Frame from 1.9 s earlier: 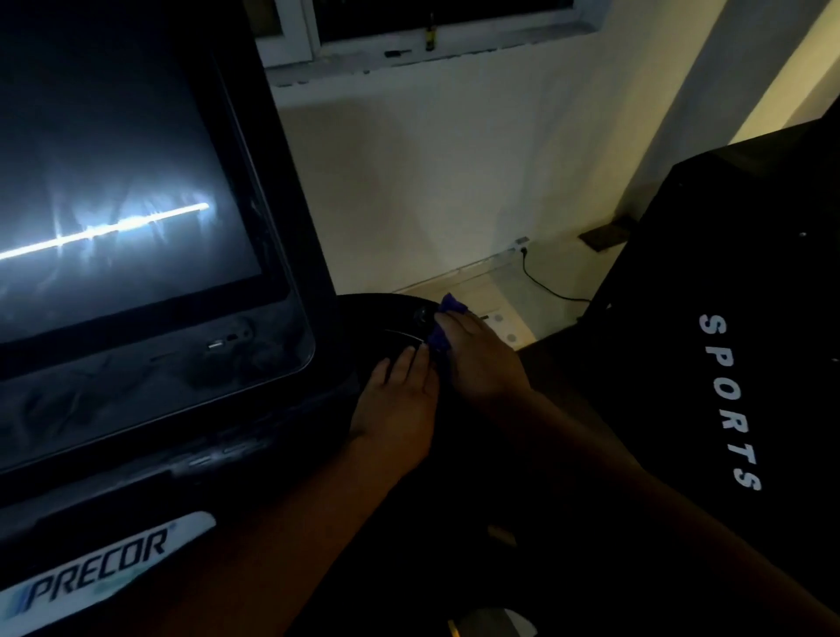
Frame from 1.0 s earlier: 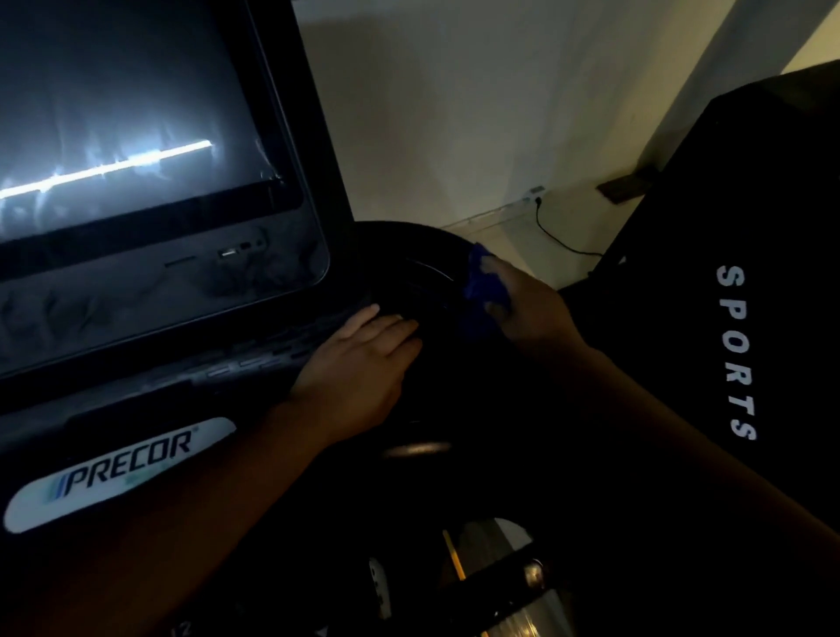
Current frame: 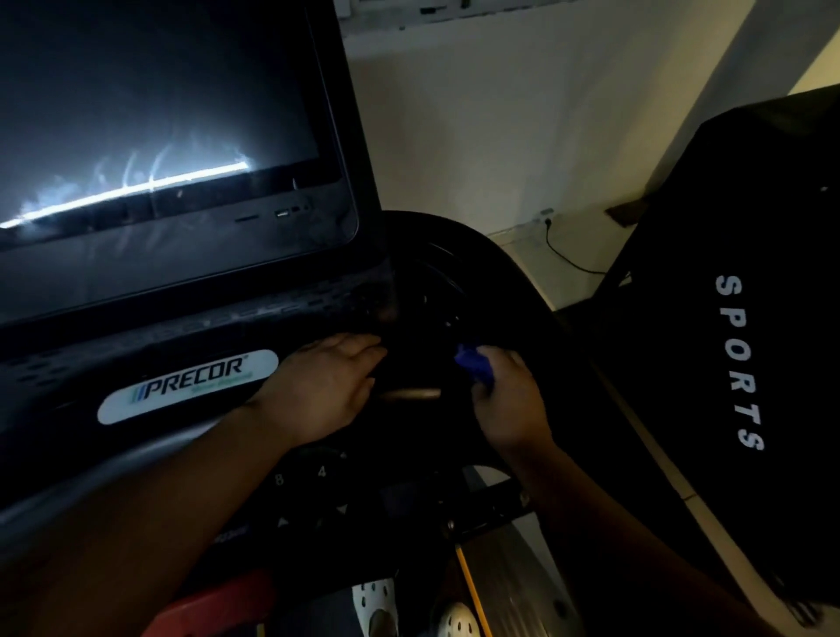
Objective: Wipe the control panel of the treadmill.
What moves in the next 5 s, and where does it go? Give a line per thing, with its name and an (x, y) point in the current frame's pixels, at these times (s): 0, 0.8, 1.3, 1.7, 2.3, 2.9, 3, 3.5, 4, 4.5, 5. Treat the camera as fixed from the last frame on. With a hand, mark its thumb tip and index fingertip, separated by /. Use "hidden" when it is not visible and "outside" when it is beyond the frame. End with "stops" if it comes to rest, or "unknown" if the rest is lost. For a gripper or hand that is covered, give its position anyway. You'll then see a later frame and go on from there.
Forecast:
blue rag: (475, 365) (240, 437) (389, 493) (391, 619) (179, 554) (64, 521) outside outside outside outside outside
left hand: (370, 382)/(376, 355) (176, 521)/(193, 465) (147, 549)/(171, 478) (64, 613)/(99, 526) outside/(75, 589) outside/(24, 609) outside/(15, 619) outside outside outside outside
right hand: (478, 386)/(470, 350) (248, 417)/(228, 411) (379, 490)/(382, 457) (389, 631)/(369, 600) (180, 576)/(164, 532) (95, 558)/(69, 517) (36, 630)/outside outside outside outside outside

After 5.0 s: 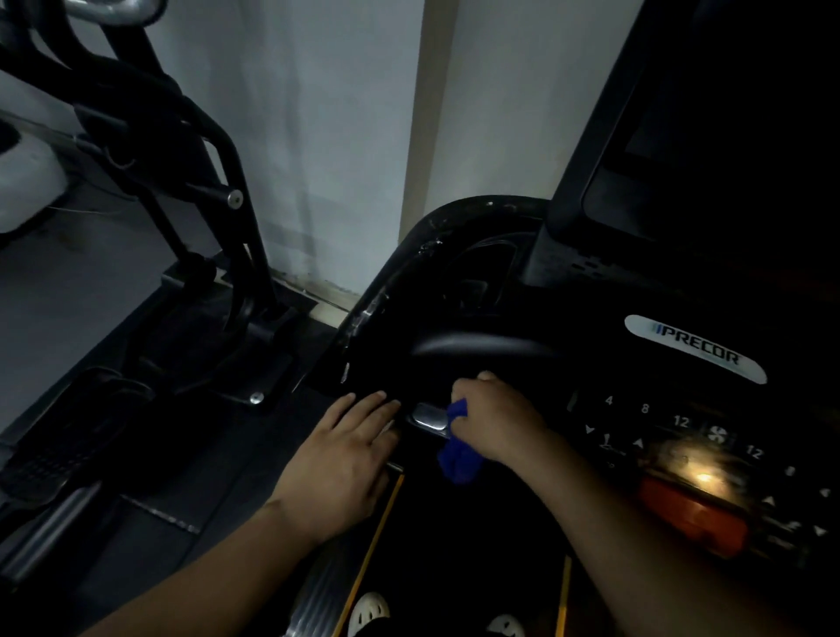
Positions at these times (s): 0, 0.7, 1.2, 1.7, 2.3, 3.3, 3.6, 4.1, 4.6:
blue rag: (458, 447) (447, 352) (370, 328) (326, 336) (397, 244) (497, 195) (522, 192) (540, 200) (501, 226)
left hand: (379, 471)/(391, 440) (386, 473)/(394, 450) (347, 475)/(362, 448) (346, 440)/(360, 417) (374, 362)/(386, 338) (418, 297)/(427, 274) stops
right hand: (456, 421)/(457, 411) (474, 353)/(461, 343) (372, 336)/(365, 314) (319, 365)/(328, 352) (380, 276)/(375, 273) (465, 205)/(470, 202) (499, 199)/(514, 191) (502, 212)/(510, 191) (476, 242)/(486, 226)

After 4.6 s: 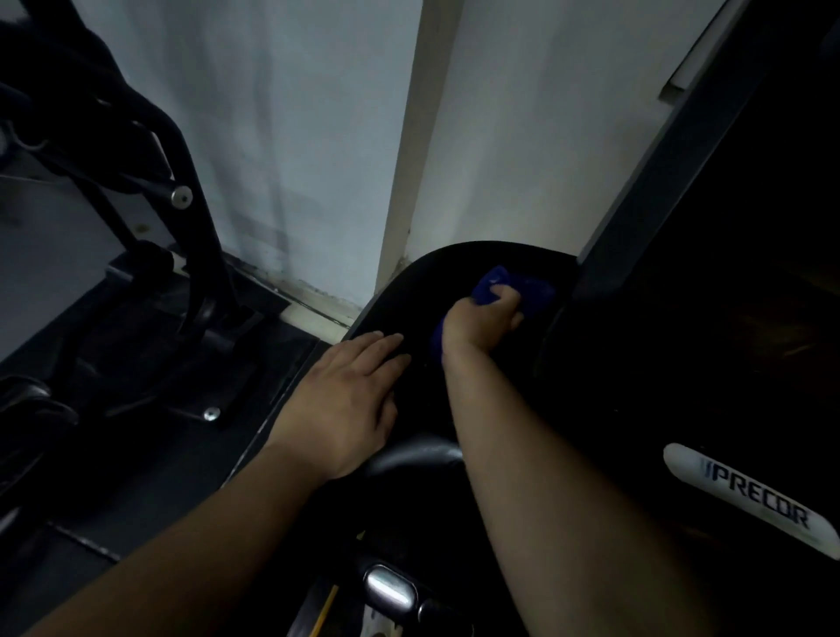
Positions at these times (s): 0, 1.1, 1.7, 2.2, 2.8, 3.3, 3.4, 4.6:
blue rag: (505, 290) (354, 388) outside (404, 601) outside (710, 605) (731, 560) outside
left hand: (387, 400)/(402, 360) (285, 451)/(305, 388) (199, 565)/(237, 498) outside/(383, 590) (437, 608)/(463, 530) outside/(622, 576) outside/(654, 578) outside/(760, 575)
right hand: (472, 307)/(485, 287) (304, 448)/(296, 451) outside (418, 596)/(401, 592) outside outside/(761, 609) (750, 629)/(741, 594) outside

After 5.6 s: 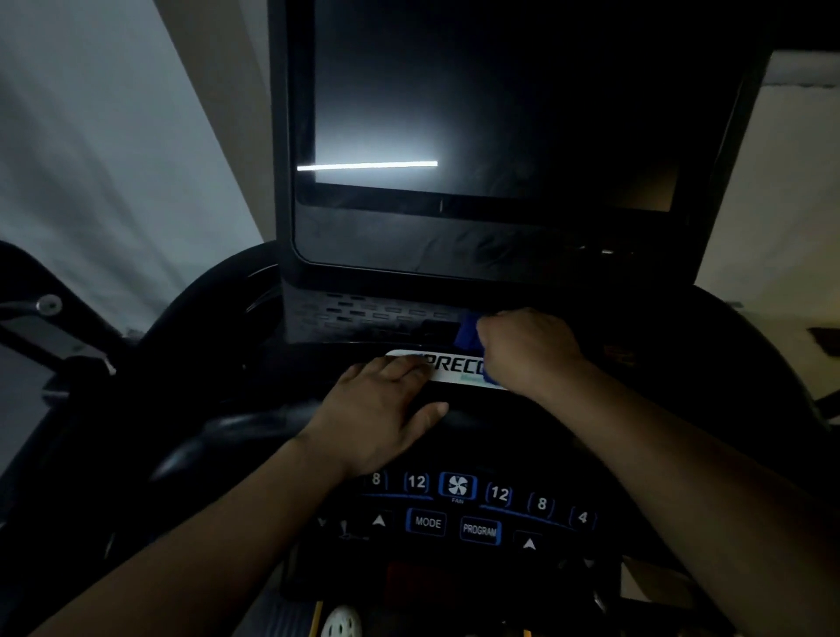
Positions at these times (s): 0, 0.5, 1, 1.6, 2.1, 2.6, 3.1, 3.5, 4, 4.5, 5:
blue rag: (470, 336) (394, 329) (380, 326) (360, 333) (385, 327) (371, 324) (405, 363) (498, 369) (625, 399) (598, 369) (562, 328)
left hand: (444, 406)/(435, 364) (368, 391)/(378, 353) (343, 399)/(356, 361) (328, 408)/(344, 368) (326, 408)/(344, 366) (328, 402)/(347, 369) (354, 396)/(375, 369) (424, 395)/(443, 371) (471, 401)/(487, 373) (496, 400)/(505, 372) (496, 369)/(504, 317)
right hand: (490, 349)/(483, 337) (441, 347)/(404, 347) (407, 343)/(386, 340) (383, 331)/(357, 345) (407, 340)/(404, 340) (388, 367)/(372, 341) (456, 393)/(412, 380) (535, 408)/(508, 370) (650, 445)/(632, 425) (697, 509)/(678, 500) (580, 360)/(563, 315)

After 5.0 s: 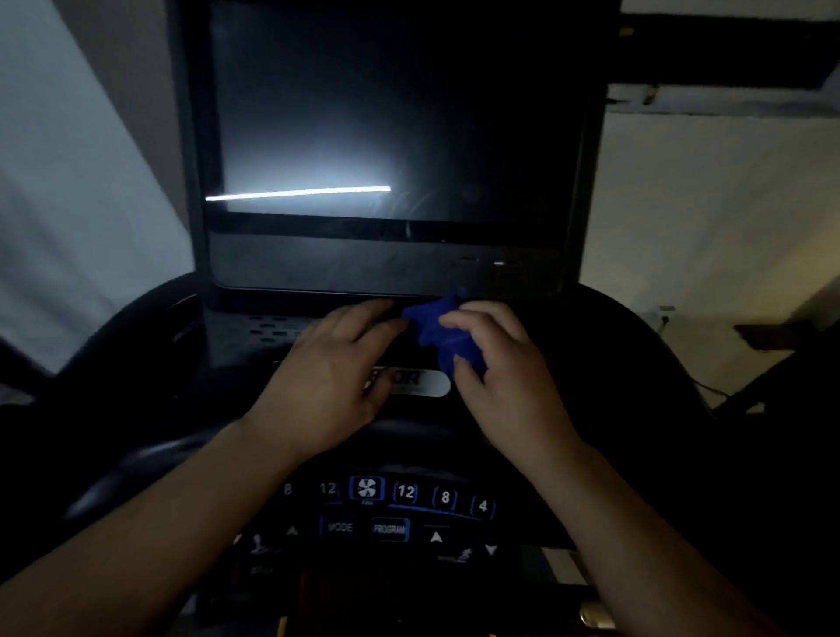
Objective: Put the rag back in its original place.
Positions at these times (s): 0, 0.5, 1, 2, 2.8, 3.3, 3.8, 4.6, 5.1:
blue rag: (444, 331) (39, 381) hidden hidden hidden hidden hidden hidden hidden
left hand: (389, 373)/(400, 325) (44, 481)/(4, 363) unknown
right hand: (463, 359)/(443, 320) (104, 420)/(14, 364) unknown

